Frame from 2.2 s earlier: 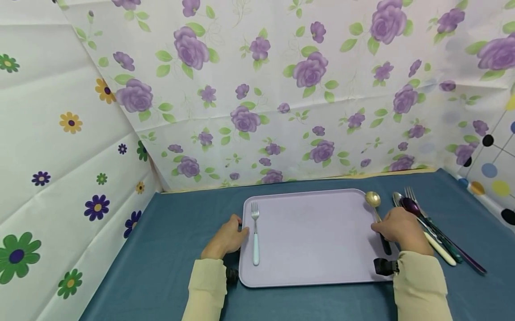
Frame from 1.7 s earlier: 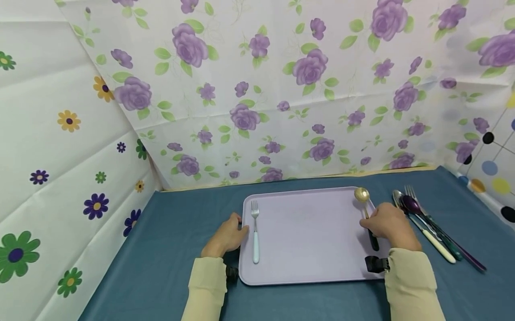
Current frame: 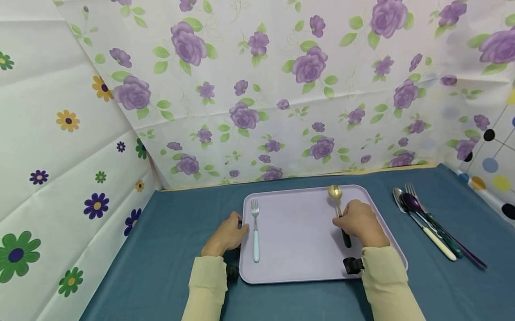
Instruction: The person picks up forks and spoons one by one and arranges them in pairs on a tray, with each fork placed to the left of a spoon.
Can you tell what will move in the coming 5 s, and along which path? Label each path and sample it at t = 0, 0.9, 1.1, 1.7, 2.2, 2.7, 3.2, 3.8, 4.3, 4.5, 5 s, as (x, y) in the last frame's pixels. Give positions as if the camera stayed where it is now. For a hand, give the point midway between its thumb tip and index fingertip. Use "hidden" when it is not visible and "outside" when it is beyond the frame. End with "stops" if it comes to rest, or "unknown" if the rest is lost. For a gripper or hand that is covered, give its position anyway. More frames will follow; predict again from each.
gold spoon with dark green handle: (340, 216) (329, 215) (326, 215) (320, 216) (312, 218) (306, 219) (297, 221) (291, 223) (286, 224) (284, 226) (278, 227)
right hand: (335, 222) (322, 220) (319, 221) (314, 221) (307, 224) (301, 223) (293, 226) (287, 229) (282, 231) (279, 232) (274, 233)

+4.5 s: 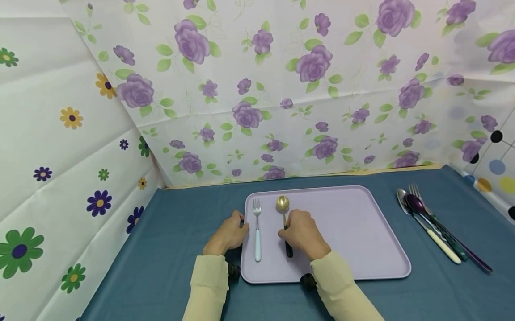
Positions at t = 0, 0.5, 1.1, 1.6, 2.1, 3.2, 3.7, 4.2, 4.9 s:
gold spoon with dark green handle: (286, 226) (280, 227) (278, 230) (278, 230) (274, 228) stops
right hand: (281, 232) (276, 233) (275, 234) (276, 242) (273, 238) (269, 239) (272, 233) (309, 220) (401, 217)

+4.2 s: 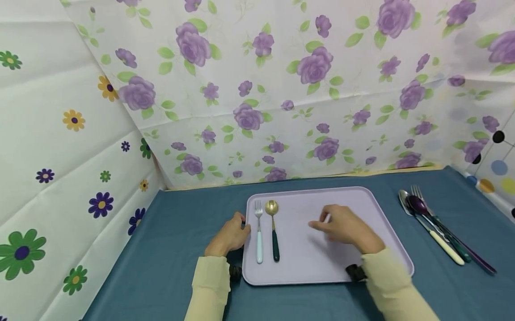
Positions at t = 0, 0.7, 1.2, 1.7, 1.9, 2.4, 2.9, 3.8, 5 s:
fork with cream handle: (431, 233) (431, 233) (431, 233) (428, 232) (424, 231) (419, 227) (411, 224) (392, 216) (363, 217)
right hand: (310, 222) (404, 218) unknown

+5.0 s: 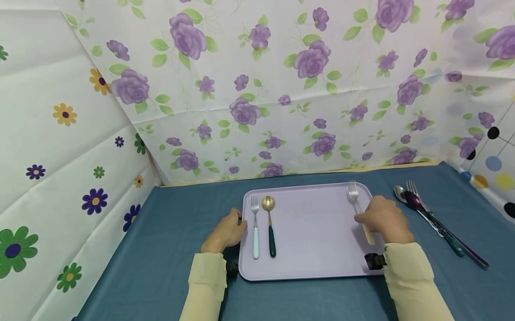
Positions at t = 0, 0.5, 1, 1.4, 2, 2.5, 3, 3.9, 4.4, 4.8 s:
fork with cream handle: (360, 214) (350, 214) (344, 214) (336, 214) (331, 214) (326, 215) (318, 217) (309, 221) (303, 221) (302, 221)
right hand: (357, 220) (347, 220) (339, 221) (333, 222) (327, 221) (323, 221) (316, 223) (308, 226) (301, 227) (301, 227)

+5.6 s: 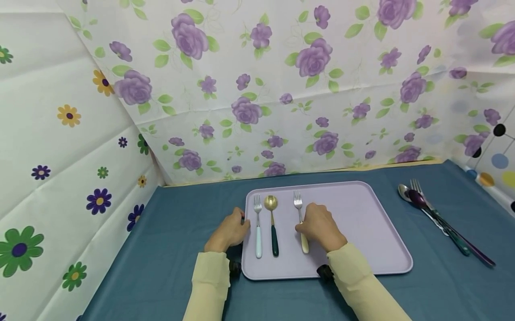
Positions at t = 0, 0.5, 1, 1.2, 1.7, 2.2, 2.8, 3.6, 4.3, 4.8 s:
right hand: (299, 226) (299, 227) (298, 224) (301, 222) (317, 218) (336, 217) (376, 212) (399, 216) (411, 216) (410, 219)

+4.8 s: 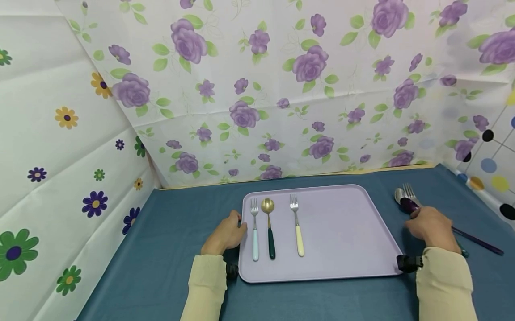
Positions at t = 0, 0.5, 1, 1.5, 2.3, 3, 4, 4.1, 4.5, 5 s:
silver spoon: (410, 215) (407, 219) (397, 220) (394, 219) (381, 215) (353, 214) (319, 221) (318, 221) (309, 222) (308, 223)
right hand: (404, 221) (402, 225) (392, 228) (392, 223) (374, 221) (346, 219) (315, 225) (313, 225) (306, 226) (305, 227)

